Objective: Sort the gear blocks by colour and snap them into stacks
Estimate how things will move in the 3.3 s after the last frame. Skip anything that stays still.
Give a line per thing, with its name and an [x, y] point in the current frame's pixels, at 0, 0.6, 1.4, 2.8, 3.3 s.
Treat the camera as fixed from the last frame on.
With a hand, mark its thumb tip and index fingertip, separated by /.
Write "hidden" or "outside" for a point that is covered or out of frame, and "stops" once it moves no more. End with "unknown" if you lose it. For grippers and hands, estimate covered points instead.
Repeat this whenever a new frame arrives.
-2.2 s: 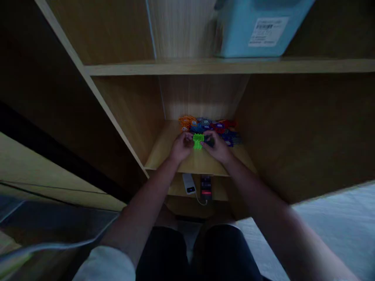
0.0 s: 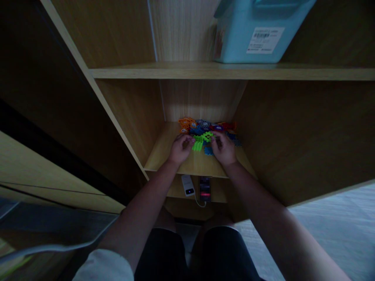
green gear block: [207, 137] [198, 140] stops
right hand: [212, 138]/[210, 133] [199, 149]/[199, 140] [202, 144]/[206, 141] [201, 143]/[205, 137] [199, 148]/[205, 135]

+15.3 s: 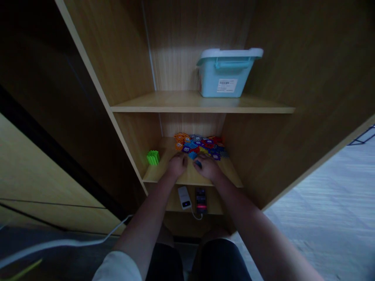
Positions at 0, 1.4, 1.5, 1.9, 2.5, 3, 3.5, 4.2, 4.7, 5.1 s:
right hand: [195, 164]/[195, 163] [199, 163]/[198, 160] [198, 163]/[198, 160] [198, 161]/[198, 155] [194, 165]/[195, 160] [195, 165]/[195, 159] [199, 165]/[197, 158] [196, 166]/[195, 165] [196, 165]/[195, 165] [202, 161]/[198, 159]

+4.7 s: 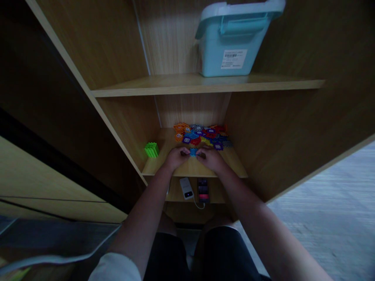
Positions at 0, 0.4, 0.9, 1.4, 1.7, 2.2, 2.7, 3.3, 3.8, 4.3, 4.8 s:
light blue gear block: hidden hidden hidden hidden hidden hidden hidden [195, 135] [190, 142] [195, 146] [201, 144]
left hand: [189, 156]/[190, 155] [187, 154]/[189, 152] [186, 152]/[189, 152] [185, 152]/[188, 151] [185, 151]/[188, 150] [192, 137]/[194, 140] [197, 137]/[197, 138] [193, 134]/[196, 134] [190, 144]/[184, 140] [192, 146]/[189, 141] [189, 143]/[191, 145]
right hand: [197, 156]/[196, 156] [204, 151]/[199, 150] [203, 152]/[199, 149] [203, 153]/[199, 149] [203, 152]/[200, 150] [203, 149]/[201, 148] [203, 148]/[201, 149] [203, 147]/[201, 148] [196, 151]/[199, 139] [196, 152]/[194, 143] [206, 144]/[203, 147]

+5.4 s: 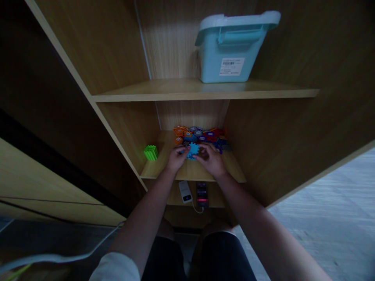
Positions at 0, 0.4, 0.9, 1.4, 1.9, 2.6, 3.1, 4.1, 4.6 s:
light blue gear block: [188, 151] [188, 151] [182, 148] [183, 148] [183, 148] [183, 148] [183, 147] [184, 144] [189, 146]
left hand: [191, 147]/[189, 155] [192, 148]/[189, 156] [178, 144]/[183, 144] [178, 144]/[184, 145] [179, 144]/[184, 145] [179, 144]/[184, 145] [179, 144]/[184, 145] [182, 146]/[181, 140] [186, 148]/[188, 147]

